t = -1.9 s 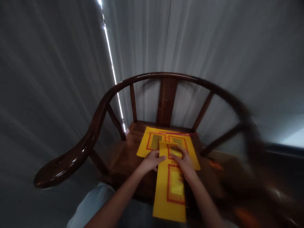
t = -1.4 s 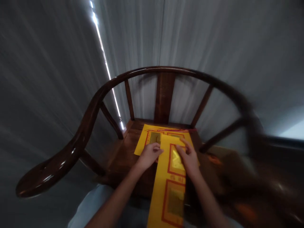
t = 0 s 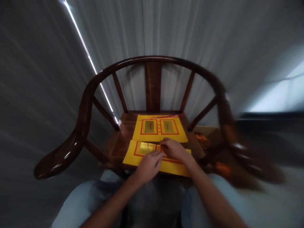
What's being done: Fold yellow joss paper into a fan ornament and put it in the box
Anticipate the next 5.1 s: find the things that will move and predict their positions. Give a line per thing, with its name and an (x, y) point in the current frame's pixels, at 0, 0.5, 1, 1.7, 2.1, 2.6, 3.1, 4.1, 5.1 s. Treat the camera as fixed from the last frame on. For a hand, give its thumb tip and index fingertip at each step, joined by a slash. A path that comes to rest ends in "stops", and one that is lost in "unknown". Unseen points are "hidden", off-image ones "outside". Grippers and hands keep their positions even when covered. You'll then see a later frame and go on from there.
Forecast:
yellow joss paper sheet with gold squares: (156, 157) (157, 155) (146, 157) stops
yellow joss paper sheet with gold squares: (159, 129) (159, 129) (158, 129) (156, 120) (144, 115) (160, 134) (160, 143) (162, 144) (164, 148)
left hand: (163, 158)/(168, 159) (163, 153)/(161, 145) (165, 153)/(165, 143) (157, 134)/(158, 134) (154, 132)/(156, 131) (133, 120)/(144, 124) (146, 138)/(144, 133) unknown
right hand: (163, 145)/(160, 147) (163, 140)/(162, 132) (162, 139)/(162, 139) (165, 125)/(162, 124) (173, 119)/(168, 121) (181, 127)/(177, 129) (177, 138)/(177, 136) (179, 140)/(180, 134) (163, 141)/(173, 127)

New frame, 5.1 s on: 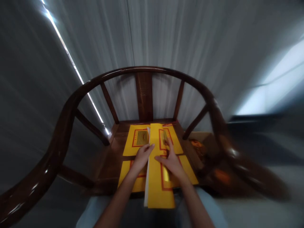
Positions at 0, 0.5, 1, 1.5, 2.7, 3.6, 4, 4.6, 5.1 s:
yellow joss paper sheet with gold squares: (160, 162) (161, 170) (158, 175) (159, 180) (162, 184) (161, 183) (161, 184) (162, 183) (164, 181)
left hand: (155, 144)/(157, 147) (158, 149)/(153, 143) (147, 140)/(144, 136) (148, 142)/(146, 138) (149, 145)/(150, 142) (149, 144)/(149, 142) (148, 145)/(149, 142) (149, 146)/(149, 143) (152, 144)/(153, 141)
right hand: (158, 155)/(168, 138) (160, 145)/(162, 140) (157, 148)/(156, 143) (157, 150)/(158, 143) (159, 147)/(162, 143) (159, 147)/(162, 143) (159, 148)/(161, 143) (161, 147)/(167, 138) (162, 148)/(162, 141)

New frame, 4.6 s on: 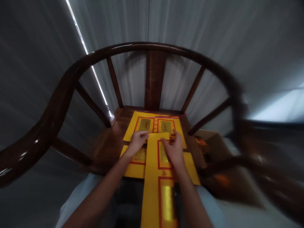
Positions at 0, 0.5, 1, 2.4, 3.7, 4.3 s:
yellow joss paper sheet with gold squares: (159, 174) (161, 171) (158, 155) stops
left hand: (150, 134)/(151, 132) (154, 133)/(155, 130) (146, 125)/(147, 122) (147, 125)/(147, 123) (145, 128)/(148, 123) (150, 145)/(147, 127)
right hand: (163, 137)/(171, 129) (164, 138)/(165, 132) (155, 133)/(155, 128) (151, 137)/(153, 129) (151, 137)/(153, 129) (152, 136)/(154, 127)

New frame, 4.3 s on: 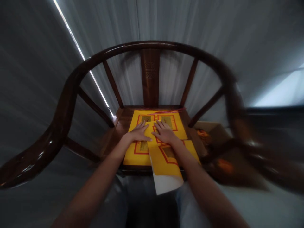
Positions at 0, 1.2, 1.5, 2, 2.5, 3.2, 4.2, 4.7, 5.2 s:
yellow joss paper sheet with gold squares: (143, 153) (143, 153) (143, 153) (154, 142) (150, 140) (147, 136) stops
yellow joss paper sheet with gold squares: (161, 149) (162, 149) (162, 145) (163, 135) (162, 134) (163, 125) (164, 133) stops
left hand: (152, 140)/(148, 124) (156, 147)/(151, 130) (156, 161)/(153, 149) (153, 143)/(156, 135) (157, 150)/(160, 143) (155, 147)/(152, 139) (160, 156)/(154, 152) stops
right hand: (153, 132)/(155, 123) (168, 159)/(166, 147) (167, 148)/(166, 138) (164, 142)/(167, 134) (167, 143)/(165, 135) (170, 142)/(171, 131) (167, 147)/(174, 132) stops

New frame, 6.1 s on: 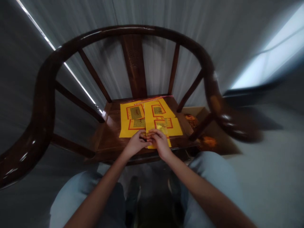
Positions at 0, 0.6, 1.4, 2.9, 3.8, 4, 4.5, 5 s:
yellow joss paper sheet with gold squares: (140, 127) (140, 127) (140, 127) (140, 127) (140, 127) (140, 127) (140, 127) (148, 142)
yellow joss paper sheet with gold squares: (156, 121) (157, 121) (156, 121) (157, 122) (157, 121) (156, 122) (155, 124) (159, 137)
left hand: (152, 143)/(147, 134) (154, 143)/(148, 134) (151, 141)/(147, 134) (149, 132)/(146, 130) (154, 141)/(154, 132) (154, 142)/(154, 132) (159, 146)/(161, 137) (150, 146)/(155, 139)
right hand: (152, 135)/(150, 131) (162, 131)/(161, 128) (162, 127)/(159, 125) (165, 125)/(162, 123) (162, 114)/(161, 113) (161, 106)/(160, 106) (161, 121)/(165, 114) (162, 136)/(164, 128)

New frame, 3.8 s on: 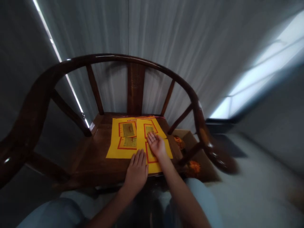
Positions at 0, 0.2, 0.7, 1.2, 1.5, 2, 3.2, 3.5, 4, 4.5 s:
yellow joss paper sheet with gold squares: (131, 147) (131, 147) (131, 147) (139, 165) (138, 165) (137, 171) (135, 170) (135, 170) hidden hidden
yellow joss paper sheet with gold squares: (150, 142) (149, 143) (148, 145) (151, 159) (148, 143) (142, 154) (138, 168) (137, 176) (143, 157) (136, 142)
left hand: (146, 163)/(146, 153) (145, 164)/(146, 153) (150, 170)/(153, 160) (141, 170)/(147, 162) (145, 175)/(150, 161) (152, 179)/(155, 162) (140, 162)/(140, 154) (135, 168)/(135, 159) (118, 152)/(116, 151) (109, 136)/(104, 130)
right hand: (155, 134)/(155, 134) (154, 126)/(154, 126) (155, 142)/(159, 135) (155, 158)/(157, 150) (155, 143)/(154, 141) (147, 147)/(146, 149) (144, 156)/(145, 153) (145, 160)/(147, 156) (157, 143)/(157, 143) (154, 141)/(154, 134)

